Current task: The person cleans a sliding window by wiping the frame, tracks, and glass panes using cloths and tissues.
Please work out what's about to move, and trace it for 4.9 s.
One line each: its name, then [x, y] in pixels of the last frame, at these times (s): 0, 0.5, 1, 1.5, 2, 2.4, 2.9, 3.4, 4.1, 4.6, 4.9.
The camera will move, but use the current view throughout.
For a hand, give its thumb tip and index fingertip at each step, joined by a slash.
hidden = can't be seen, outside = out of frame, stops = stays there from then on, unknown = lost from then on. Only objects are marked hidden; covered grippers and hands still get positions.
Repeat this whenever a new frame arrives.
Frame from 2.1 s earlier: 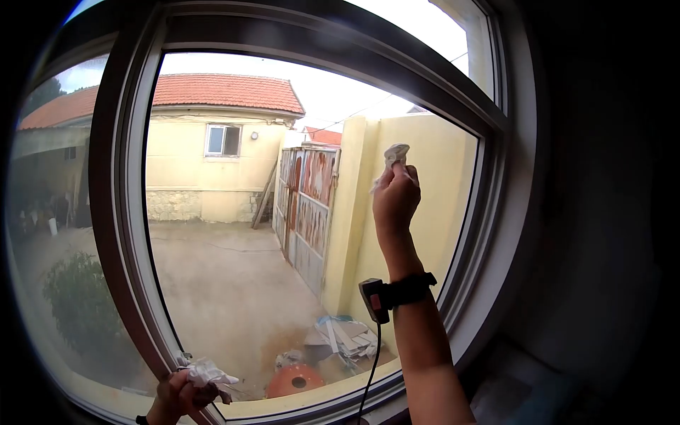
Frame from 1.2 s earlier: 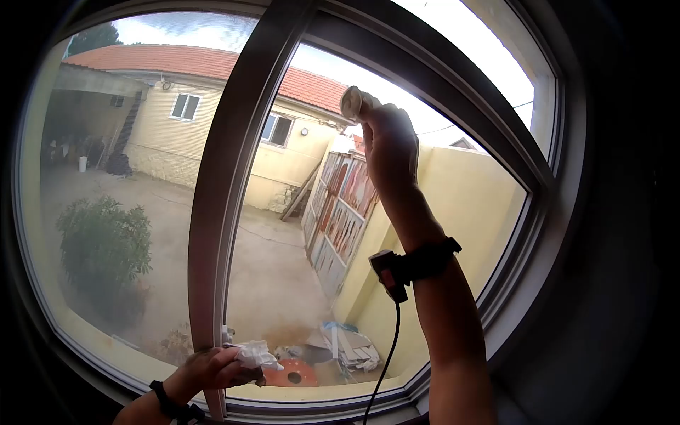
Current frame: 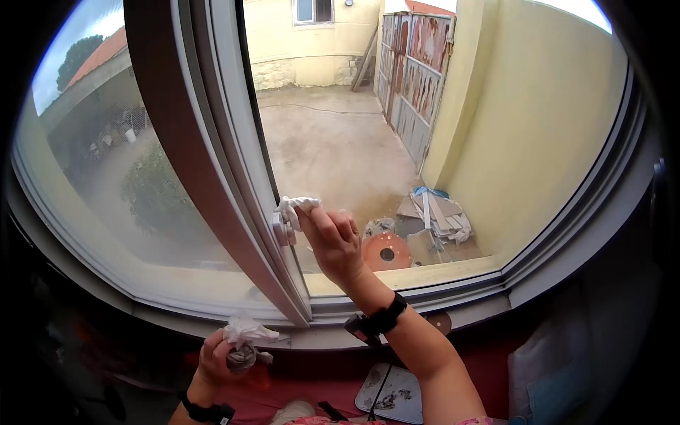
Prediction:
small white tissue: [297, 206] [356, 144] [283, 252] [278, 256] [328, 156] [303, 222] [327, 199] [324, 271] [313, 300] [375, 296] [414, 289]
bunch of white tissue and gray cloth: [245, 342] [235, 336] [235, 337] [241, 332] [241, 328] [236, 331] [243, 324] [234, 327] [252, 339] [298, 326] [269, 279]
left hand: [253, 353]/[231, 342] [240, 348]/[224, 334] [240, 350]/[226, 334] [246, 345]/[231, 328] [248, 342]/[230, 326] [241, 344]/[225, 326] [245, 337]/[232, 318] [239, 343]/[223, 322] [247, 354]/[242, 333] [299, 344]/[289, 328] [263, 300]/[259, 288]
right hand: [313, 230]/[300, 213] [362, 178]/[369, 159] [290, 272]/[287, 258] [282, 279]/[283, 268] [344, 189]/[340, 160] [311, 249]/[304, 227] [335, 220]/[322, 199] [338, 287]/[327, 272] [319, 309]/[314, 303] [378, 306]/[376, 300] [418, 296]/[416, 290]

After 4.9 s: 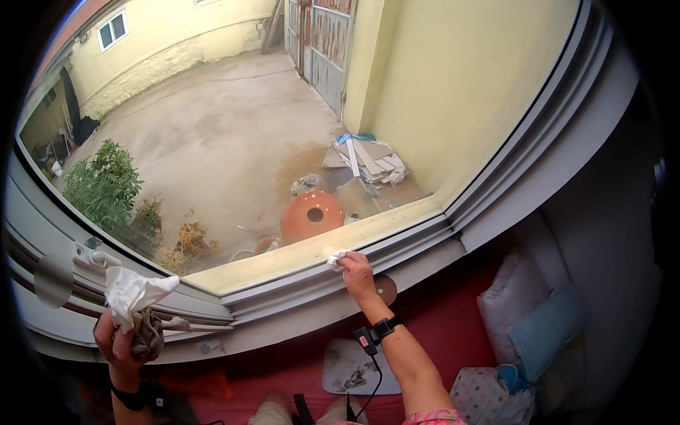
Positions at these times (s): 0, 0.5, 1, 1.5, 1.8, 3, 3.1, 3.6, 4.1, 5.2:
small white tissue: [337, 259] [445, 217] [358, 250] [239, 316] [243, 314] [263, 306] [260, 297] hidden hidden [60, 174]
bunch of white tissue and gray cloth: [136, 306] [126, 304] [143, 310] [165, 308] [168, 307] [171, 306] [170, 303] [164, 292] [168, 290] [164, 294]
left hand: [144, 329]/[122, 323] [131, 321]/[107, 319] [142, 320]/[123, 317] [161, 318]/[145, 322] [159, 319]/[151, 319] [162, 322]/[150, 322] [157, 317]/[150, 320] [168, 308]/[152, 306] [173, 310]/[156, 308] [167, 310]/[156, 308]
right hand: [344, 266]/[339, 260] [446, 221]/[447, 214] [348, 261]/[352, 254] [242, 310]/[235, 306] [242, 300]/[240, 294] [260, 306]/[258, 302] [259, 300]/[256, 295] unknown

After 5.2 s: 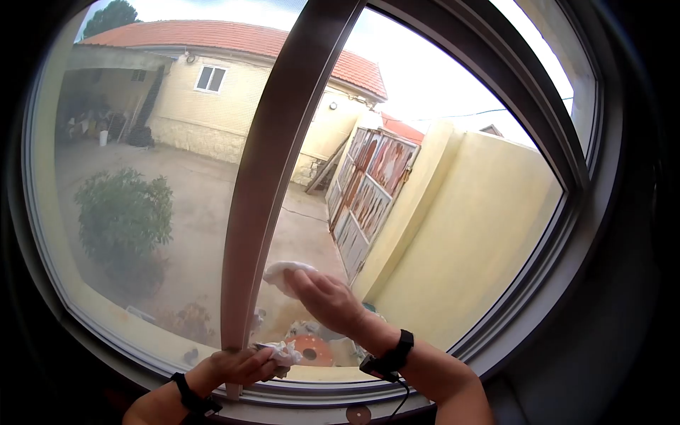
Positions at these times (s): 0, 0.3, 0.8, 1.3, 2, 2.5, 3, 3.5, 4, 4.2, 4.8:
small white tissue: [285, 274] [379, 67] [285, 245] [311, 291] [347, 258] [484, 132] [320, 308] [502, 276] [445, 240] [281, 237] [521, 264]
bunch of white tissue and gray cloth: [280, 357] [282, 355] [283, 357] [280, 358] [280, 357] [280, 356] [271, 355] [267, 350] [274, 351] [270, 351] [268, 346]
left hand: [273, 366]/[271, 362] [273, 365]/[272, 361] [271, 364]/[270, 361] [271, 366]/[270, 362] [268, 366]/[270, 361] [275, 367]/[272, 359] [262, 364]/[264, 357] [256, 363]/[260, 354] [269, 361]/[271, 353] [260, 361]/[262, 355] [258, 357]/[264, 351]
right hand: [299, 290]/[288, 276] [387, 82]/[385, 81] [294, 256]/[283, 239] [321, 306]/[313, 291] [357, 276]/[355, 262] [484, 154]/[488, 144] [324, 324]/[327, 310] [496, 282]/[502, 278] [433, 259]/[444, 248] [279, 261]/[281, 256] [514, 271]/[517, 267]

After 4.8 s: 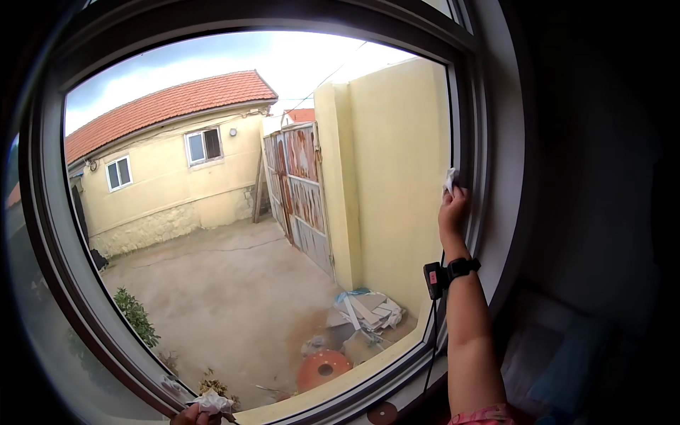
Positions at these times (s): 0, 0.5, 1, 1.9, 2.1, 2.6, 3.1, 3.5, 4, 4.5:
small white tissue: [452, 178] [136, 248] [380, 125] [110, 278] [284, 144] [453, 159] [258, 370] [365, 237] [401, 213] [308, 231]
right hand: [448, 191]/[449, 184] [146, 280]/[143, 265] [383, 145]/[383, 126] [131, 292]/[117, 280] [298, 169]/[290, 149] [450, 169]/[453, 164] [277, 378]/[266, 366] [355, 252]/[358, 245] [394, 228]/[398, 215] [328, 248]/[313, 229]

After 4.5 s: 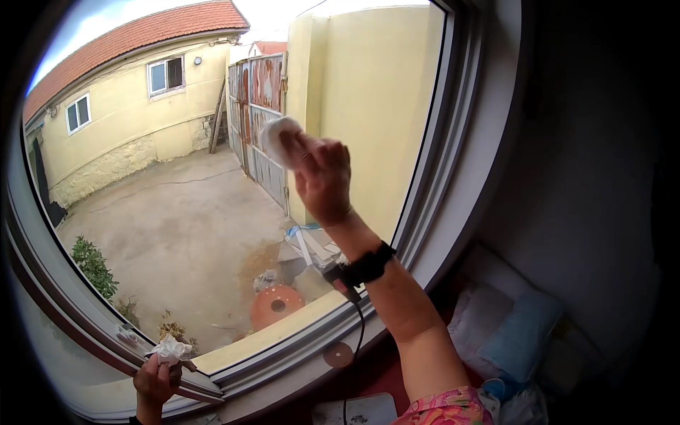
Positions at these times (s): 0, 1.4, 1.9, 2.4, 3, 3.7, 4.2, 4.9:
small white tissue: [280, 139] [420, 147] [378, 282] [278, 347] [377, 283] [216, 379] [275, 332] [279, 352]
bunch of white tissue and gray cloth: [172, 355] [155, 356] [137, 366] [146, 366] [148, 365] [173, 366] [179, 365] [180, 369]
left hand: [172, 367]/[163, 363] [154, 373]/[145, 365] [136, 382]/[126, 374] [144, 381]/[135, 373] [149, 380]/[138, 372] [176, 378]/[163, 373] [173, 376]/[169, 375] [172, 377]/[167, 378]
right hand: [299, 161]/[287, 136] [421, 159]/[419, 147] [376, 290]/[375, 284] [275, 358]/[274, 355] [379, 285]/[378, 282] [220, 387]/[215, 382] [279, 337]/[277, 329] [282, 356]/[280, 348]

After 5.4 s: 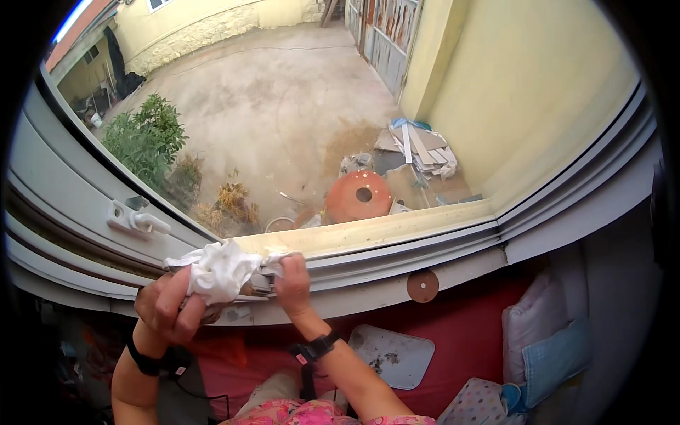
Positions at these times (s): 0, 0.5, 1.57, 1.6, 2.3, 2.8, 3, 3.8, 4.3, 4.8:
small white tissue: [276, 261] [290, 257] [282, 254] [283, 256] [260, 269] [274, 265] [337, 206] [314, 196] [415, 240] [318, 259]
bunch of white tissue and gray cloth: [221, 275] [218, 274] [218, 282] [217, 282] [209, 281] [211, 277] [215, 278] [217, 283] [208, 270] [186, 265]
left hand: [204, 286]/[194, 291] [207, 290]/[191, 291] [210, 298]/[191, 297] [210, 299]/[191, 298] [194, 296]/[185, 296] [204, 292]/[190, 290] [208, 295]/[189, 294] [209, 295]/[192, 296] [203, 284]/[185, 287] [181, 281]/[166, 277]
right hand: [280, 271]/[281, 261] [283, 266]/[288, 261] [283, 261]/[281, 255] [283, 264]/[281, 259] [264, 271]/[263, 265] [279, 268]/[278, 260] [332, 214]/[344, 199] [310, 205]/[318, 191] [410, 245]/[421, 236] [315, 262]/[325, 252]

